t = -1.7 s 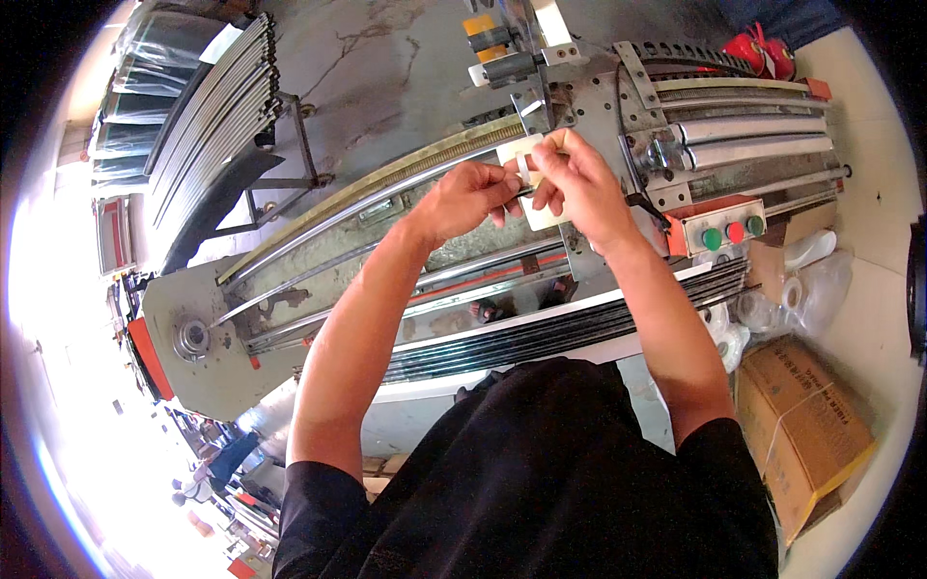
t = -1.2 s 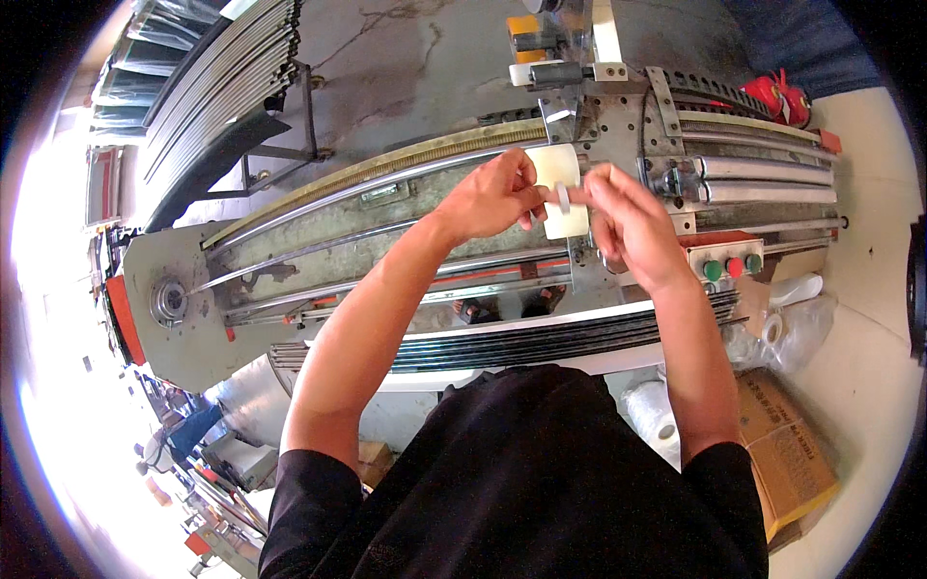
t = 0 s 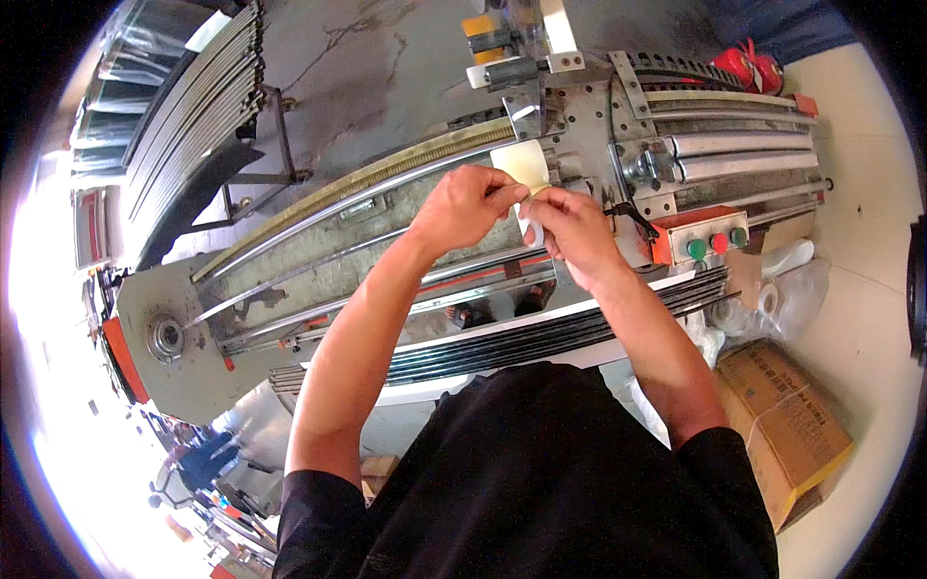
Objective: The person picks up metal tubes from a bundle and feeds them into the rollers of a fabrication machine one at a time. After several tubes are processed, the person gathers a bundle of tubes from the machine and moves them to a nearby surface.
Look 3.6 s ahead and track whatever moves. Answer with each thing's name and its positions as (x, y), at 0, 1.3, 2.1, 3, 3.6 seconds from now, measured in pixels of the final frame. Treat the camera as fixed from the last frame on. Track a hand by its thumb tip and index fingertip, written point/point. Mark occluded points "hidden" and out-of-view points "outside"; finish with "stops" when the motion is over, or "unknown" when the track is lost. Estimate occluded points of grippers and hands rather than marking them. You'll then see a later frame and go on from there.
thin black-wrapped metal rod: (356, 248) (367, 264) (366, 238) (491, 358) hidden
left hand: (523, 192)/(513, 204) (516, 219)/(506, 218) (234, 278)/(240, 275) (466, 356)/(471, 359) (380, 373)/(385, 372)
right hand: (524, 212)/(522, 224) (524, 311)/(520, 299) (470, 199)/(467, 216) (713, 283)/(707, 283) (626, 311)/(625, 307)

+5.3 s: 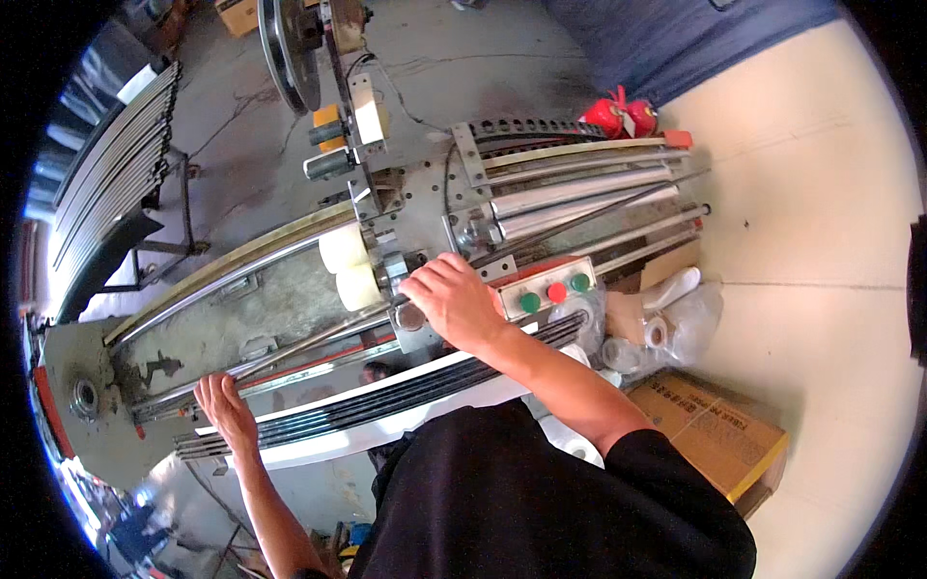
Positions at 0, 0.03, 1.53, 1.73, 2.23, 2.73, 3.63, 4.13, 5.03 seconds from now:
thin black-wrapped metal rod: (427, 292) (422, 289) (411, 254) (416, 265) (422, 288) (411, 266) (408, 257) stops
left hand: (226, 371)/(228, 373) (226, 368)/(228, 369) (373, 224)/(368, 230) (336, 259)/(337, 260) (349, 313)/(350, 306) (360, 275)/(347, 265) (355, 290)/(351, 276) (357, 292)/(347, 243) (322, 288)/(314, 283)
right hand: (421, 294)/(413, 285) (422, 289)/(414, 280) (413, 260)/(407, 247) (414, 273)/(407, 256) (422, 296)/(413, 280) (415, 274)/(406, 260) (409, 264)/(404, 250) stops

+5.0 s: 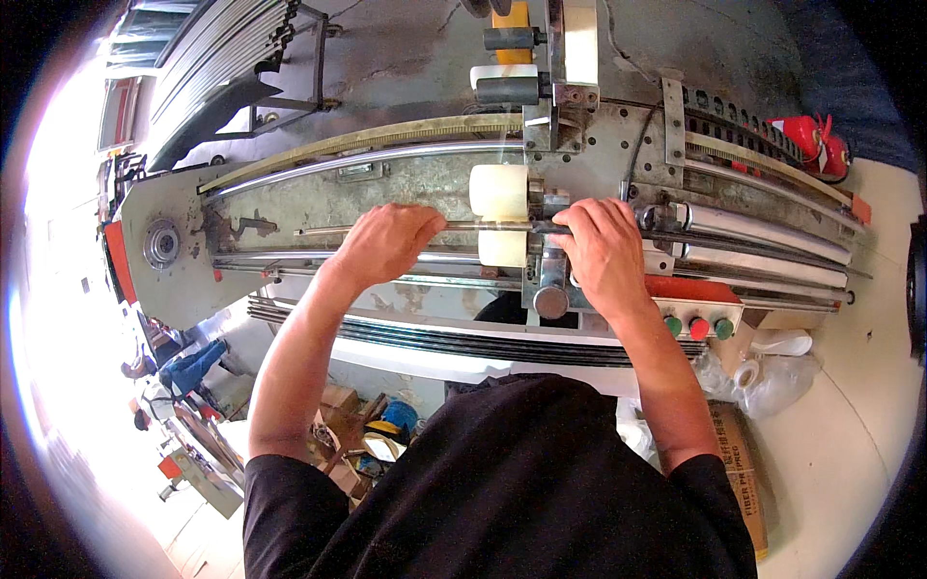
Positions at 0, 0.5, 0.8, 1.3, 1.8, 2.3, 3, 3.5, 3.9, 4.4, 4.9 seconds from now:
thin black-wrapped metal rod: (565, 227) (573, 221) (591, 221) (619, 213) (604, 213) (575, 214) (503, 212) (366, 215) (390, 209) (388, 200) (380, 193)
left hand: (445, 225)/(438, 212) (453, 231)/(442, 206) (502, 261)/(497, 199) (500, 255)/(501, 196) (508, 256)/(506, 196) (494, 265)/(494, 200) (488, 260)/(479, 198) (306, 264)/(280, 210) (265, 260)/(245, 216) (262, 263)/(245, 231) (255, 227)/(248, 198)
right hand: (558, 237)/(564, 221) (586, 228)/(588, 216) (586, 225)/(593, 213) (702, 349)/(726, 323) (578, 360)/(574, 340) (555, 370)/(549, 352) (475, 381)/(470, 359) (368, 435)/(352, 411) (384, 371)/(401, 322) (802, 244)/(812, 231) (801, 247)/(814, 232)

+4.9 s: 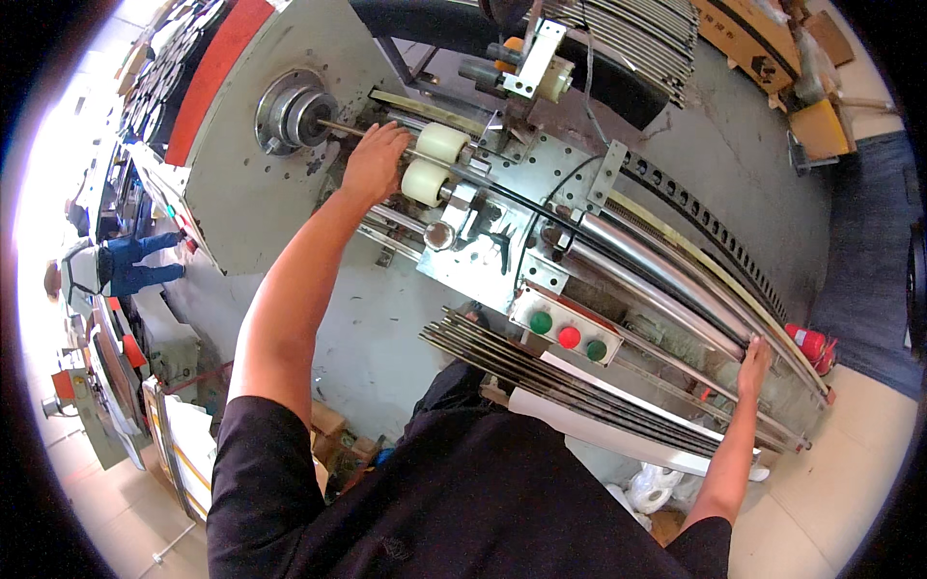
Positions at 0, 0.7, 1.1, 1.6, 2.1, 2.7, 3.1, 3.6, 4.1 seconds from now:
thin black-wrapped metal rod: (533, 206) (526, 203) (522, 204) (530, 205) (533, 207) (507, 197) (492, 189) (480, 183) (473, 182)
left hand: (397, 163)/(411, 136) (398, 166)/(414, 143) (380, 164)/(396, 142) (396, 166)/(411, 143) (404, 169)/(417, 147) (365, 160)/(376, 140) (405, 177)/(415, 157) (381, 168)/(395, 143) (371, 164)/(376, 147)
right hand: (754, 339)/(762, 335) (748, 337)/(760, 328) (745, 340)/(758, 333) (732, 338)/(754, 331) (698, 319)/(723, 306) (663, 296)/(693, 281) (622, 279)/(653, 258) (591, 265)/(620, 241) (601, 269)/(631, 250)

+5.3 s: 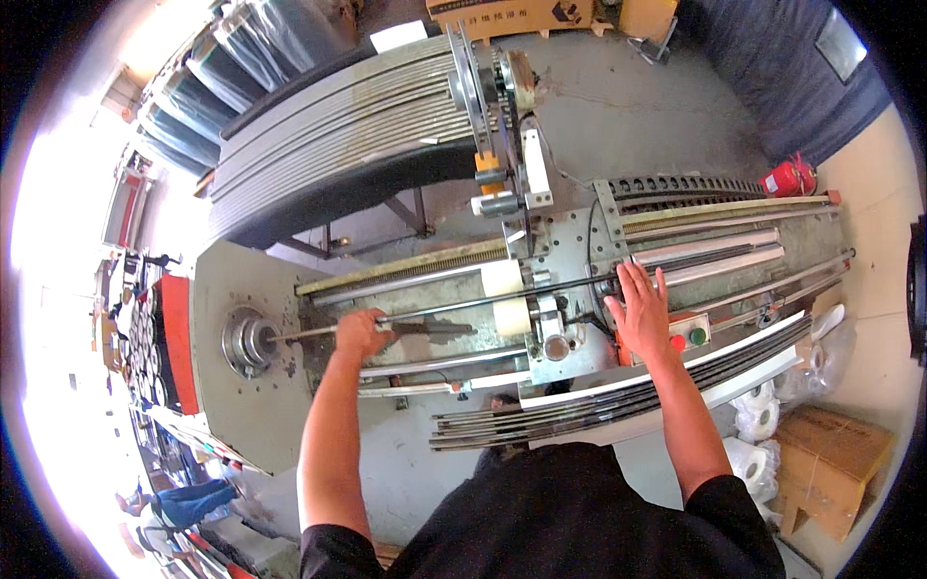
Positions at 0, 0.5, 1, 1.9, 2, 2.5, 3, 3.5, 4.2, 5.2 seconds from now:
thin black-wrapped metal rod: (507, 297) (509, 293) (528, 291) (520, 287) (519, 288) (436, 296) (441, 294) (497, 287) (541, 269) (514, 284)
left hand: (391, 336)/(381, 316) (483, 325)/(472, 301) (413, 331)/(408, 298) (462, 329)/(458, 281) (474, 330)/(470, 281) (382, 325)/(375, 296) (358, 327)/(350, 306) (473, 311)/(464, 285) (424, 315)/(417, 292) (509, 308)/(505, 277)
right hand: (610, 299)/(624, 267) (562, 308)/(575, 275) (537, 311)/(553, 280) (548, 304)/(561, 277) (548, 304)/(560, 278) (567, 292)/(573, 266) (587, 287)/(591, 261) (582, 293)/(589, 263) (615, 411)/(617, 383) (596, 293)/(614, 259)

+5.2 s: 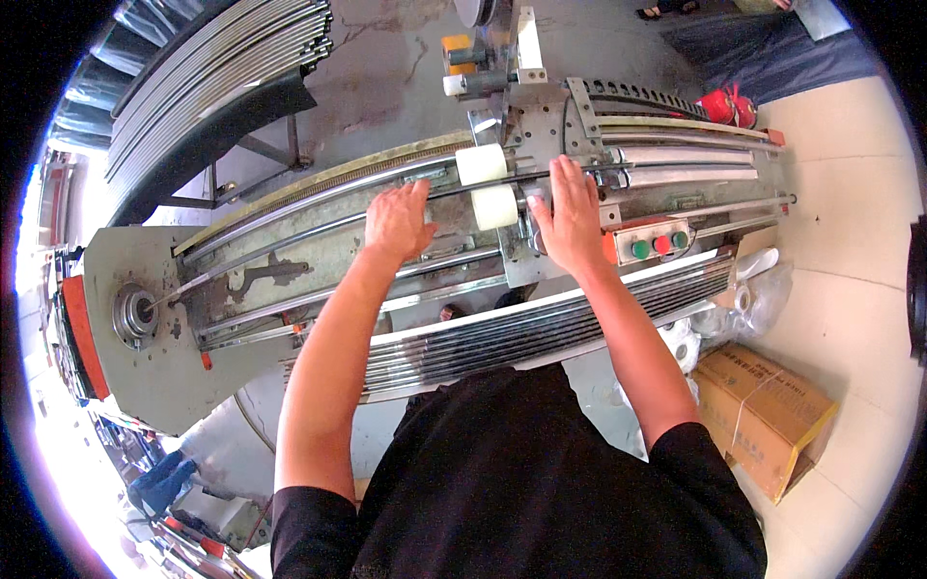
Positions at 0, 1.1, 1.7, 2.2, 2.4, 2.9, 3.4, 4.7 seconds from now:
thin black-wrapped metal rod: (435, 194) (427, 204) (462, 191) (443, 194) (445, 193) (422, 202) (400, 213) (401, 208)
left hand: (430, 224)/(424, 188) (407, 230)/(398, 205) (347, 240)/(342, 213) (352, 238)/(340, 217) (419, 221)/(407, 194) (407, 227)/(398, 196) (368, 233)/(357, 209) (483, 213)/(475, 187)
right hand: (536, 202)/(557, 163) (541, 199)/(557, 168) (542, 195)/(557, 166) (537, 198)/(551, 167) (536, 199)/(549, 168) (519, 131)/(523, 129) (483, 144)/(496, 154) (542, 254)/(530, 265)

